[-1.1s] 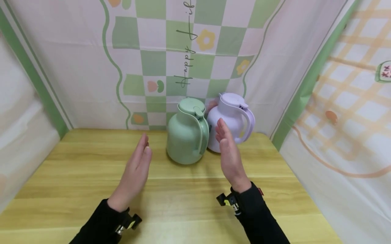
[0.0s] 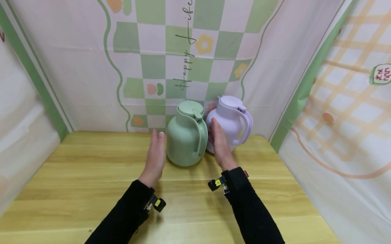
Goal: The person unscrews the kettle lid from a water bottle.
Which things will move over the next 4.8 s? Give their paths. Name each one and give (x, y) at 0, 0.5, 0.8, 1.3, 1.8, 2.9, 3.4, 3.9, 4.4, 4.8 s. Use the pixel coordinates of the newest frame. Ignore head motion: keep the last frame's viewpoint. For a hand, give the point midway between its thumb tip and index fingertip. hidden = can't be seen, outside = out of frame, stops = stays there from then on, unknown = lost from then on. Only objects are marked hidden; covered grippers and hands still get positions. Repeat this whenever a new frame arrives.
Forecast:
green thermos kettle: (186, 138) (186, 138) (186, 138) (186, 139) (185, 139) (183, 139) (181, 140) (177, 142) (175, 144) (172, 146)
green kettle lid: (191, 108) (191, 108) (191, 108) (191, 109) (190, 109) (187, 110) (183, 111) (180, 113) (177, 115) (175, 118)
left hand: (165, 129) (170, 128) (174, 128) (178, 128) (186, 130) (185, 134) (182, 136) (178, 138) (175, 140) (173, 142)
right hand: (223, 119) (220, 121) (218, 122) (215, 122) (210, 126) (207, 134) (203, 135) (199, 136) (197, 139) (195, 142)

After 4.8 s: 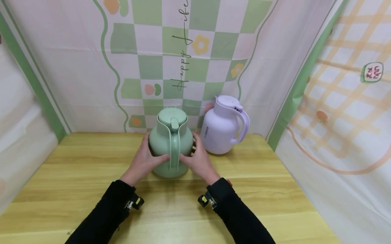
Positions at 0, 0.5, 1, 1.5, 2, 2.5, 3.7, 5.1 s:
green thermos kettle: (170, 146) (169, 149) (168, 151) (168, 154) (169, 156) stops
green kettle lid: (172, 117) (171, 120) (169, 122) (170, 125) (170, 127) stops
left hand: (171, 142) (168, 145) (166, 148) (166, 151) (167, 153) stops
right hand: (193, 142) (190, 145) (190, 148) (190, 151) (191, 153) (191, 155) (193, 156) (173, 165)

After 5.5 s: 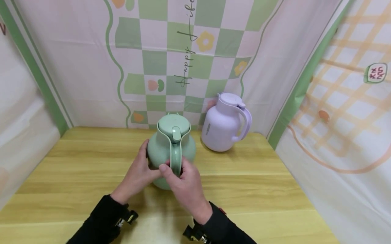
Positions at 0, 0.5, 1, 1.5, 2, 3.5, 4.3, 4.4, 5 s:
left hand: (170, 151) (168, 153) (162, 126) (199, 126) (199, 132) (201, 129) stops

